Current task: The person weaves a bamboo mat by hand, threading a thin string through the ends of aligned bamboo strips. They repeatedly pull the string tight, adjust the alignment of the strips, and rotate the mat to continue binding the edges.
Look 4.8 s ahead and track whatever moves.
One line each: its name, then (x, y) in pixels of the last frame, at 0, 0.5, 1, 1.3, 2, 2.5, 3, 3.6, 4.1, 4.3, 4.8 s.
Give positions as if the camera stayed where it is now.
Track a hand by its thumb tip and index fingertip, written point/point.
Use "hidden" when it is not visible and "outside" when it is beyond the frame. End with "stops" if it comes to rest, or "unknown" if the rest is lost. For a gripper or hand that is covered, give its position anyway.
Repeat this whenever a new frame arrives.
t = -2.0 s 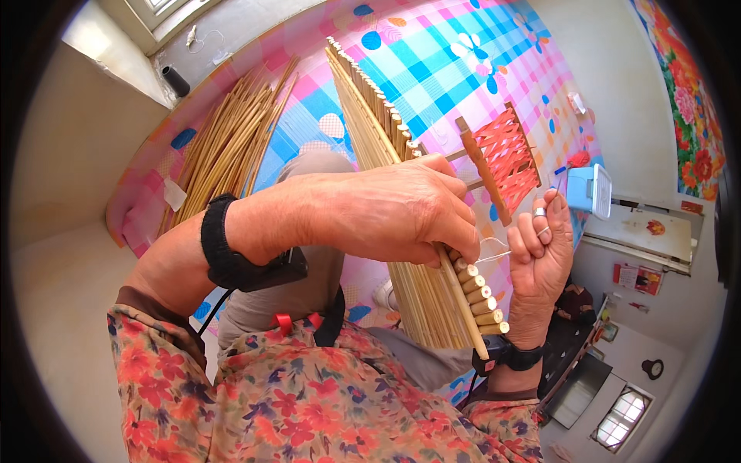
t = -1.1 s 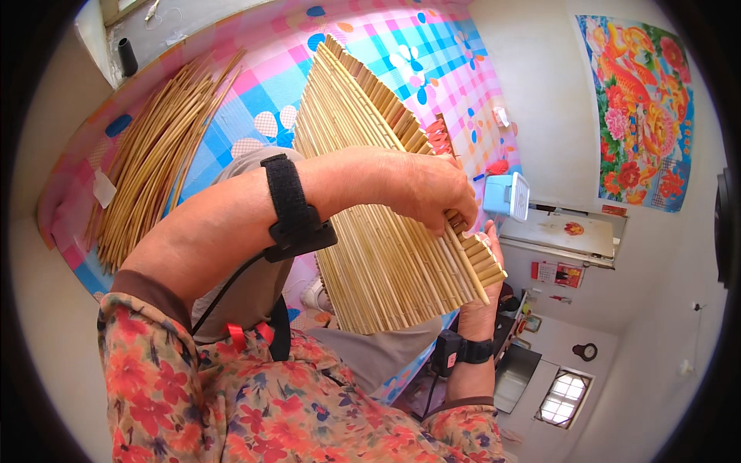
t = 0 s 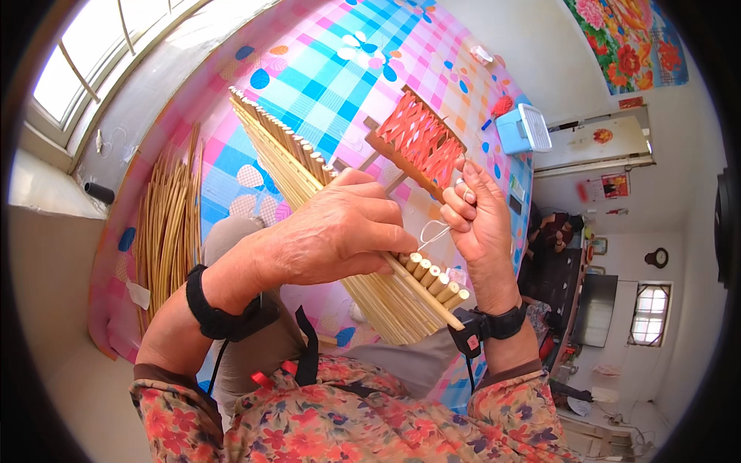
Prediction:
woven bamboo mat: (318, 203) (319, 187) (312, 257) (317, 262) (334, 242) (333, 244) (316, 230) (340, 237) (331, 225) (330, 224) (324, 224)
thin white string with needle: (433, 235) (412, 238) (334, 283) (316, 296) (296, 277) (256, 249) (257, 255) (309, 271) (306, 299) stops
left hand: (383, 270)/(409, 251) (364, 277)/(390, 255) (275, 280)/(249, 229) (259, 298)/(246, 235) (299, 291)/(272, 242) (294, 293)/(278, 286) (257, 300)/(261, 287) (306, 317)/(292, 289) (293, 343)/(286, 337) (294, 348)/(284, 331) (291, 352)/(277, 331)
right hand: (472, 164)/(461, 161) (454, 170)/(442, 167) (359, 315)/(353, 306) (334, 324)/(330, 315) (315, 321)/(314, 310) (298, 239)/(290, 237) (300, 242)/(293, 238) (337, 244)/(331, 237) (321, 308)/(312, 296) (324, 313)/(311, 298) (328, 312)/(312, 302)

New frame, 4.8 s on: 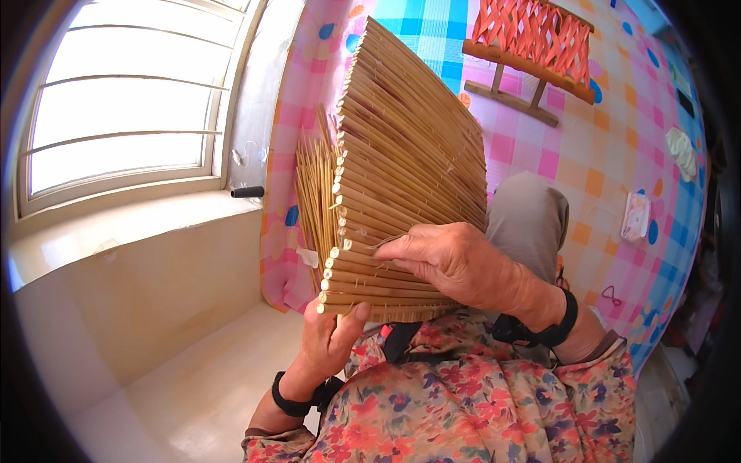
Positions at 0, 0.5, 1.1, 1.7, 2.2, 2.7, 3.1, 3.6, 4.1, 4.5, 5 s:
woven bamboo mat: (405, 164) (404, 161) (439, 154) (467, 201) (457, 206) (450, 205) (444, 203) (438, 203) (438, 202) (459, 198) (455, 200)
thin white string with needle: (375, 248) (381, 250) (444, 276) hidden hidden hidden hidden hidden hidden hidden hidden
left hand: (363, 305)/(367, 283) (380, 311)/(382, 296) (441, 317)/(431, 273) (481, 329)/(483, 293) (470, 330)/(469, 304) (464, 327)/(464, 297) (459, 330)/(459, 294) (458, 326)/(454, 296) (459, 330)/(454, 292) (481, 330)/(489, 297) (481, 329)/(484, 298)
right hand: (398, 265)/(385, 254) (416, 264)/(409, 257) (475, 278)/(461, 268) (547, 291)/(538, 282) (561, 294)/(544, 281) (559, 280)/(536, 275) (552, 274)/(527, 271) (538, 271)/(516, 270) (527, 275)/(512, 272) (562, 281)/(562, 276) (552, 278)/(546, 266)

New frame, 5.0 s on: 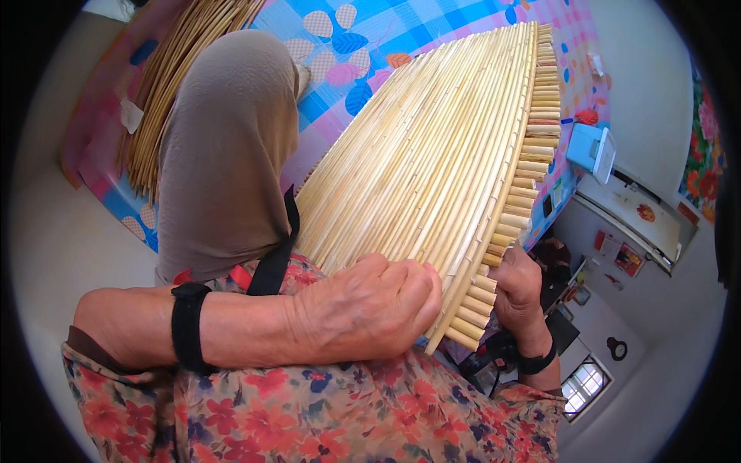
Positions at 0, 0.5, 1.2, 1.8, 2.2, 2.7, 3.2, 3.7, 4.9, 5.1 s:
woven bamboo mat: (434, 164) (441, 105) (564, 218) (539, 245) (521, 231) (542, 277) (540, 273) (611, 295) (621, 296) (679, 272)
thin white string with needle: hidden (419, 228) (418, 265) (418, 284) hidden hidden hidden hidden hidden (526, 266)
left hand: (402, 305)/(418, 276) (365, 268)/(374, 220) (407, 336)/(466, 322) (443, 331)/(492, 321) (430, 343)/(464, 349) (433, 358)/(467, 360) (433, 365)/(464, 368) (518, 351)/(560, 353) (536, 331)/(578, 343) (644, 297)/(687, 304)
right hand: (469, 278)/(475, 268) (439, 233)/(428, 206) (583, 257)/(576, 204) (523, 268)/(527, 232) (470, 293)/(471, 272) (421, 297)/(433, 286) (422, 307)/(429, 308) (530, 325)/(537, 341) (527, 304)/(538, 311) (502, 311)/(506, 319)

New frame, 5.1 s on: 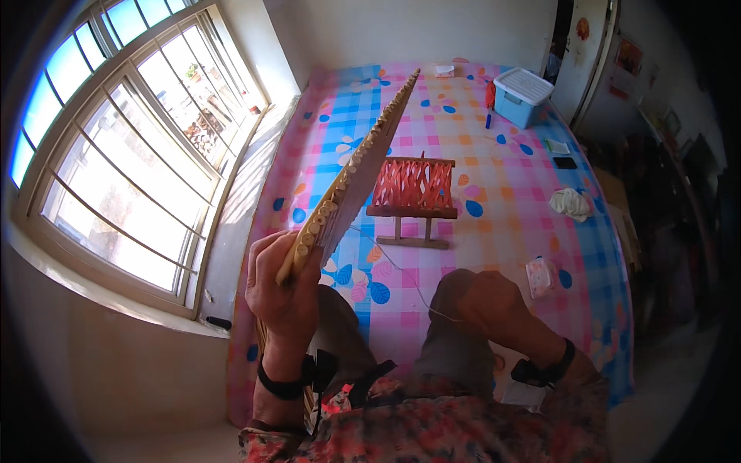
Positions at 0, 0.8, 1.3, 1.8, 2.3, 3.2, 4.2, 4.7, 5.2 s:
woven bamboo mat: (351, 185) (321, 203) (329, 205) (329, 205) (328, 206) (390, 295) stops
thin white string with needle: (405, 278) (318, 288) (318, 295) (317, 303) (315, 303) hidden hidden hidden hidden
left hand: (317, 254)/(298, 237) (254, 279)/(227, 260) (254, 261)/(227, 242) (254, 258)/(228, 237) (255, 261)/(230, 242) (402, 392)/(407, 385) (400, 384)/(402, 381) (395, 386)/(398, 380) (392, 383)/(396, 379)
right hand: (456, 301)/(460, 301) (344, 284)/(323, 264) (331, 262)/(300, 243) (334, 262)/(300, 238) (336, 263)/(301, 242) (443, 382)/(439, 376) (440, 375)/(429, 358) (429, 378)/(425, 363) (438, 380)/(429, 370)

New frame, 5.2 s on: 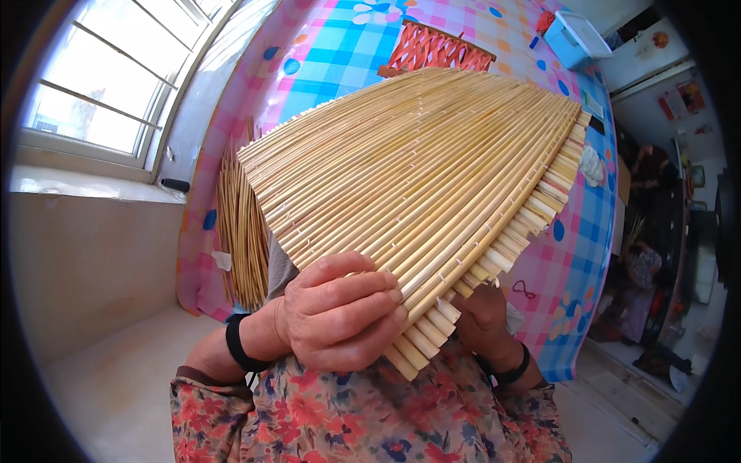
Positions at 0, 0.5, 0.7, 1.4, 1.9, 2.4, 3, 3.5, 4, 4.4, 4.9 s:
woven bamboo mat: (418, 174) (415, 172) (415, 171) (421, 165) (423, 162) (416, 163) (410, 167) (411, 168) (400, 166) (395, 168) (394, 166)
left hand: (388, 314)/(398, 312) (387, 315)/(398, 309) (389, 314)/(400, 309) (389, 304)/(401, 299) (391, 299)/(406, 293) (393, 301)/(406, 292) (392, 303)/(403, 294) (383, 305)/(398, 299) (378, 312)/(388, 305) (374, 314)/(384, 307) (372, 316)/(383, 309)
right hand: (433, 309)/(427, 294) (424, 299)/(422, 282) (426, 299)/(422, 284) (427, 283)/(426, 273) (438, 279)/(427, 265) (443, 276)/(434, 264) (444, 282)/(441, 273) (449, 289)/(438, 278) (446, 297)/(438, 285) (455, 285)/(438, 290) (450, 286)/(430, 272)

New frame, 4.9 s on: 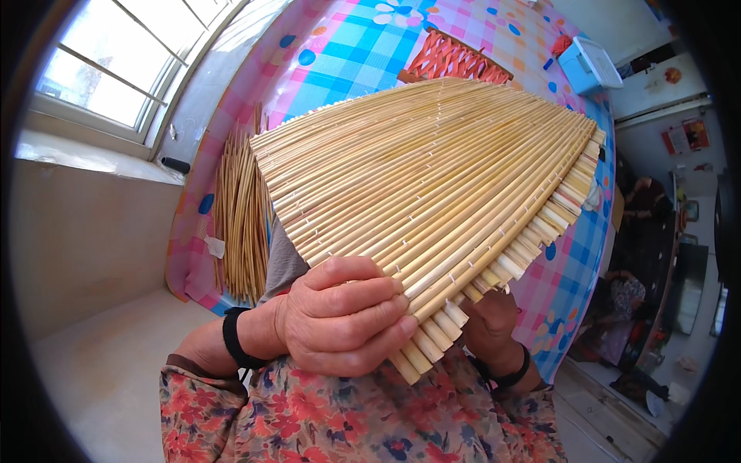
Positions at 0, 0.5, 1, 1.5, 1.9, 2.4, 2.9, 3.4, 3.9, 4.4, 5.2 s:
woven bamboo mat: (432, 183) (431, 182) (429, 182) (446, 171) (484, 143) (480, 142) (473, 139) (458, 147) (462, 138) (488, 115) (414, 145)
thin white string with needle: hidden hidden hidden hidden hidden (463, 230) hidden hidden hidden (431, 219) (411, 224)
right hand: (457, 299)/(441, 284) (454, 299)/(437, 285) (438, 304)/(433, 278) (454, 281)/(449, 283) (503, 235)/(505, 219) (446, 252)/(457, 242) (460, 252)/(473, 264) (440, 254)/(457, 270) (440, 256)/(454, 261) (463, 251)/(467, 246) (427, 216)/(429, 207)

